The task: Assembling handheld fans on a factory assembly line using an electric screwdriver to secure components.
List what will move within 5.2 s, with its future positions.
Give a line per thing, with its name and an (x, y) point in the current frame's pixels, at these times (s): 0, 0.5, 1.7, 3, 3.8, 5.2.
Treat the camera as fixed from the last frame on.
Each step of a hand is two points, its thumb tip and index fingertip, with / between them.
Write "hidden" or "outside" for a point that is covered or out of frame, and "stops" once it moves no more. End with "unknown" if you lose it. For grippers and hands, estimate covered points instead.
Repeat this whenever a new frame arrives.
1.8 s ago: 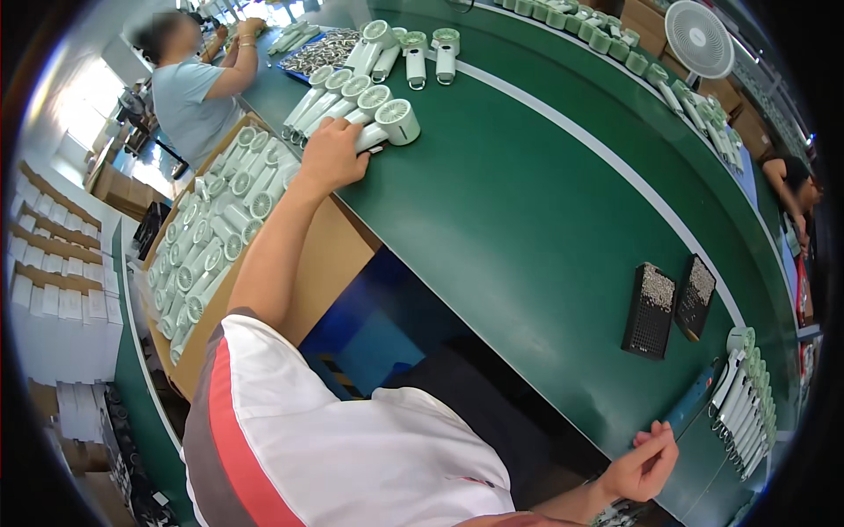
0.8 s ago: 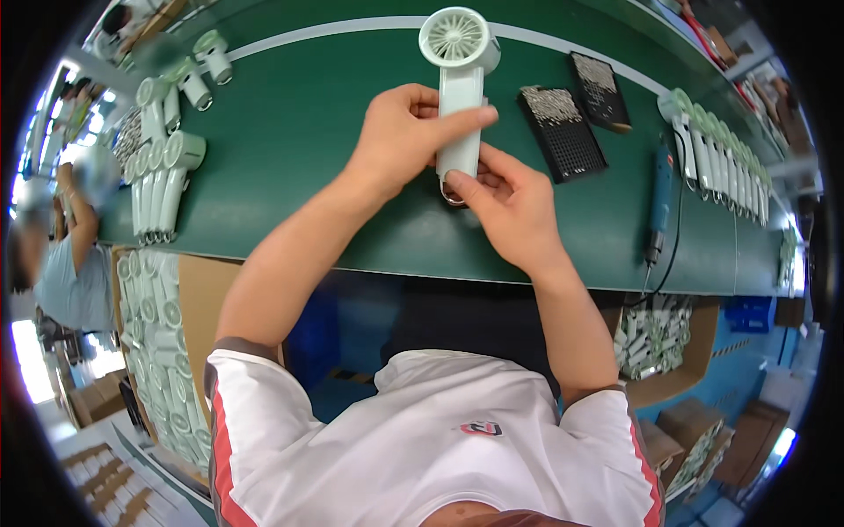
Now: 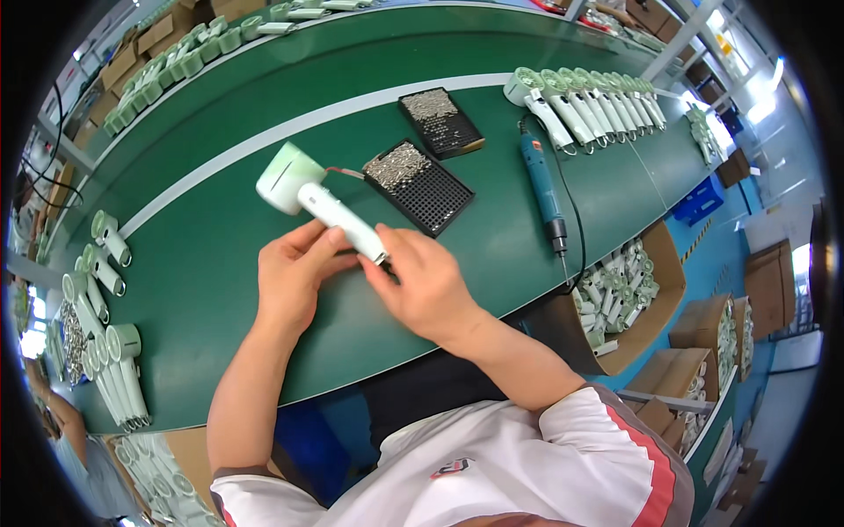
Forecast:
mint green handheld fan: (320, 206) (293, 228) (288, 234) (319, 213) (308, 182) (348, 204)
teal electric screwdriver: (543, 188) (543, 188) (543, 188) (543, 188) (576, 157) (525, 126)
left hand: (334, 230)/(343, 221) (325, 220)/(336, 207) (329, 241)/(331, 201) (383, 217)/(383, 218) (351, 174)/(355, 187) (371, 217)/(370, 235)
right hand: (371, 261)/(377, 227) (378, 268)/(371, 230) (391, 266)/(368, 241) (459, 198)/(443, 192) (577, 128)/(564, 137) (545, 84)/(534, 98)

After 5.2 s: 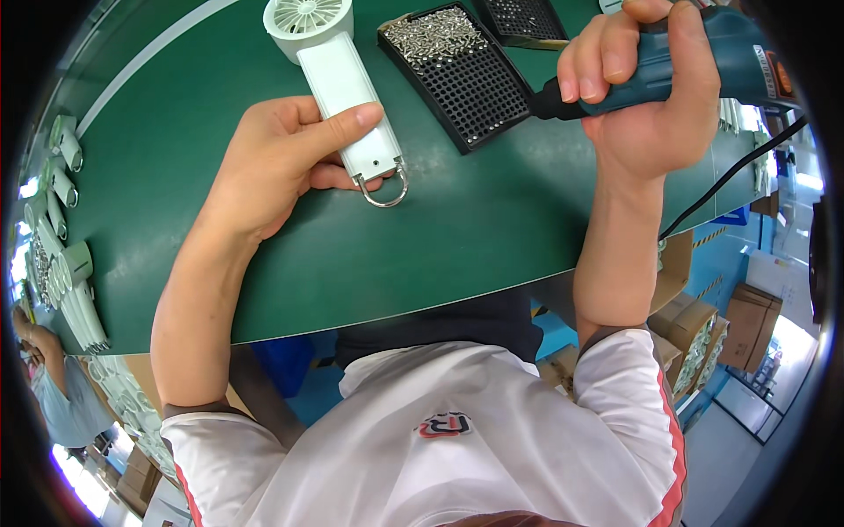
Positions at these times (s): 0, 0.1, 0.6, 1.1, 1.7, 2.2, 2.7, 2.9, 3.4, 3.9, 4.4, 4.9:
mint green handheld fan: (338, 86) (339, 87) (339, 84) (339, 79) (343, 78) (352, 78) (356, 76) (352, 79) (347, 73) (363, 64) (363, 48) (308, 179)
teal electric screwdriver: (666, 69) (664, 66) (657, 59) (664, 52) (682, 53) (662, 109) (627, 114) (616, 98) (691, 119) (696, 97) (603, 79) (602, 62)
left hand: (380, 106)/(374, 128) (381, 106)/(375, 127) (384, 108)/(374, 128) (383, 106)/(374, 126) (387, 105)/(380, 127) (398, 110)/(389, 127) (405, 114)/(391, 124) (401, 116)/(388, 125) (399, 115)/(385, 132) (407, 110)/(390, 123) (351, 108)/(337, 61) (313, 244)/(280, 190)
right hand: (709, 39)/(708, 50) (699, 29)/(703, 42) outside outside outside (755, 67)/outside (712, 45)/outside outside (499, 33)/(457, 51) (676, 37)/(643, 35) (598, 102)/(625, 87) (469, 108)/(423, 62)

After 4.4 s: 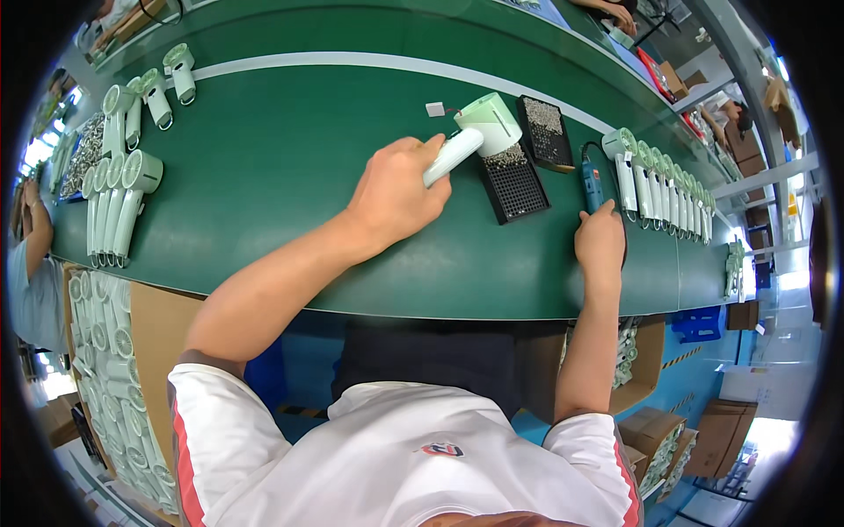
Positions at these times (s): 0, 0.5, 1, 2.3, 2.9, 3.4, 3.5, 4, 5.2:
mint green handheld fan: (462, 142) (408, 206) (423, 244) (458, 258) (458, 250) (460, 254) stops
teal electric screwdriver: (593, 198) (586, 174) (586, 174) (586, 174) (599, 197) (606, 209) (610, 211) (662, 228) (619, 187)
left hand: (444, 176)/(441, 144) (388, 254)/(389, 205) (394, 173)/(382, 131) (438, 214)/(489, 163) (445, 227)/(490, 166) (445, 234)/(483, 191) (447, 235)/(483, 191) (450, 237)/(485, 193) (450, 240)/(486, 181)
right hand: (588, 215)/(609, 205) (515, 193)/(502, 160) (480, 205)/(466, 169) (483, 219)/(446, 179) (499, 191)/(483, 156) (598, 216)/(616, 212) (598, 223)/(618, 222) (679, 212)/(668, 210) (654, 175)/(644, 169)

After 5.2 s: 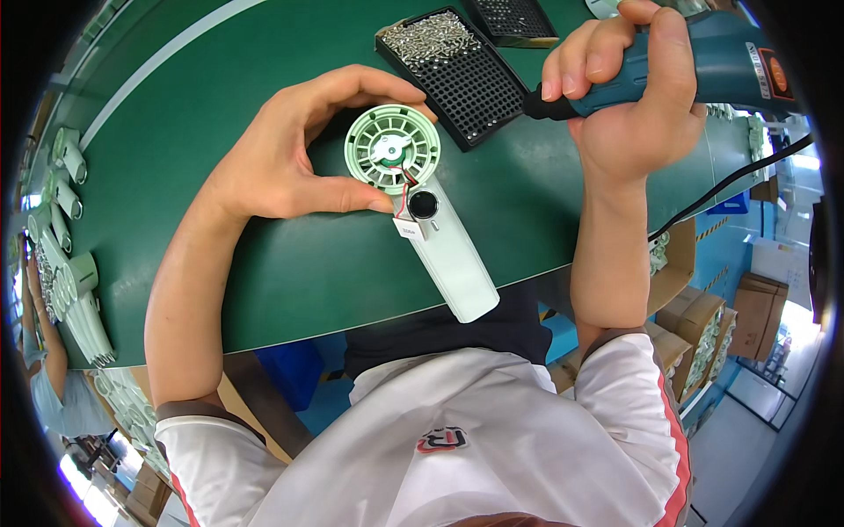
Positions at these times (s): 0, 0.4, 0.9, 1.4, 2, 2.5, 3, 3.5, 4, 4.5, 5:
teal electric screwdriver: (659, 72) (649, 63) (656, 56) (673, 62) (621, 73) (618, 66) (603, 62) (607, 38) (635, 84) (652, 100) (661, 106)
left hand: (389, 209)/(418, 96) (389, 208)/(420, 95) (394, 201)/(420, 91) (396, 195)/(421, 87) (396, 198)/(420, 86) (397, 200)/(420, 85) (395, 199)/(419, 89) (396, 200)/(419, 88) (392, 205)/(391, 160) (390, 197)/(390, 173) (389, 200)/(388, 173)
right hand: (709, 53)/(702, 44) (670, 22)/(630, 11) (628, 17)/outside unknown

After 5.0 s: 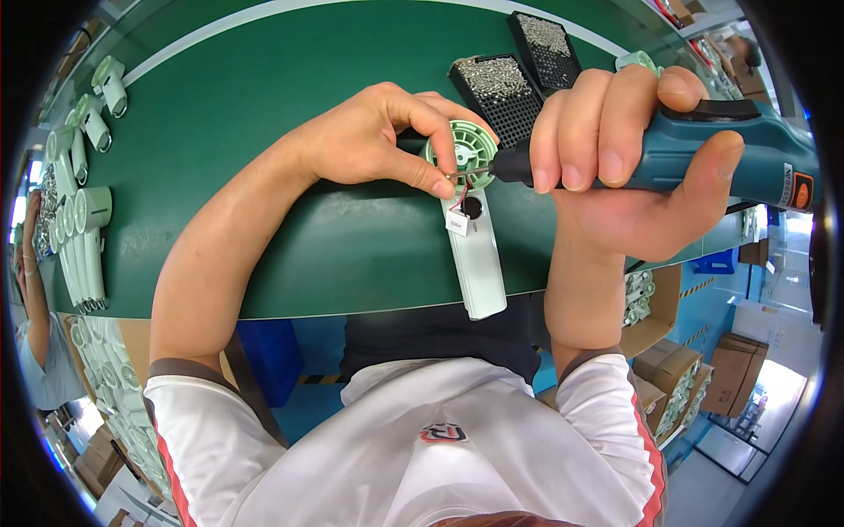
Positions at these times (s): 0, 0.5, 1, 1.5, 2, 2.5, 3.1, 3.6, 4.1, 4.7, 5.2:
teal electric screwdriver: (659, 155) (650, 132) (647, 122) (638, 120) (609, 96) (568, 89) (702, 136) (669, 124) (656, 120) (662, 111) (681, 97)
left hand: (441, 201)/(445, 178) (443, 198)/(447, 180) (443, 201)/(480, 141) (446, 205)/(490, 132) (463, 205)/(498, 130) (465, 202)/(496, 131) (443, 202)/(484, 127) (441, 205)/(479, 125) (442, 204)/(480, 123) (442, 200)/(484, 116) (443, 199)/(488, 106)
right hand: (758, 173)/(703, 62) (744, 134)/(650, 38) (727, 103)/(625, 0) (703, 92)/(605, 5) (542, 66)/(531, 63) (499, 77)/(485, 80) (736, 124)/(694, 74) (697, 114)/(684, 103) (650, 74)/(617, 71) (644, 79)/(612, 63) (720, 70)/(642, 11)

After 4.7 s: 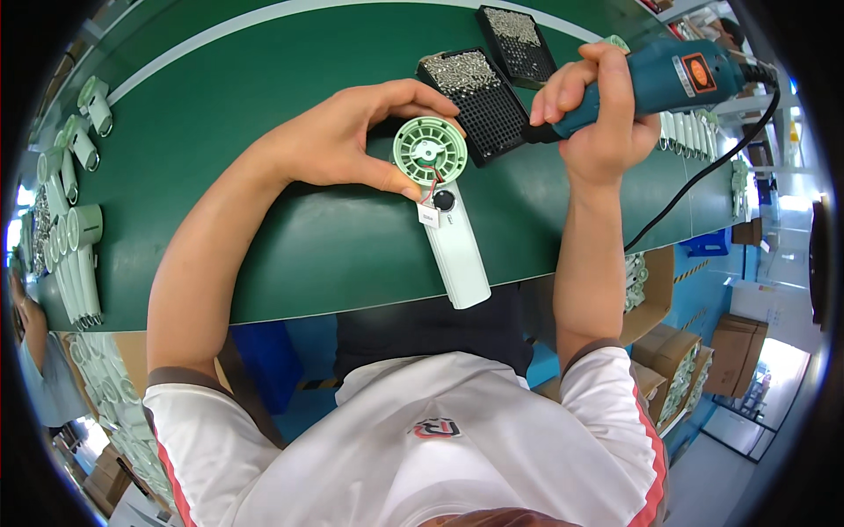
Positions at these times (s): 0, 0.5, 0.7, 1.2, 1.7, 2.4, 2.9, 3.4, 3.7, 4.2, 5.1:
mint green handheld fan: (444, 213) (447, 212) (450, 213) (445, 205) (465, 210) (444, 215) stops
teal electric screwdriver: (633, 90) (645, 69) (619, 60) (557, 12) (539, 27) (650, 107) (632, 95) (628, 94) (620, 90) (621, 92) (652, 93)
left hand: (417, 196)/(455, 110) (417, 195)/(458, 100) (422, 195)/(459, 102) (420, 190)/(450, 99) (445, 207)/(462, 123) (415, 198)/(457, 109) unknown
right hand: (612, 59)/(578, 46) (683, 37)/outside (636, 19)/outside outside (479, 9)/(464, 43) (654, 70)/(617, 50) (616, 60)/(582, 51) (608, 63)/(574, 51) (571, 49)/(543, 62) (580, 52)/(551, 77) (684, 37)/(620, 12)

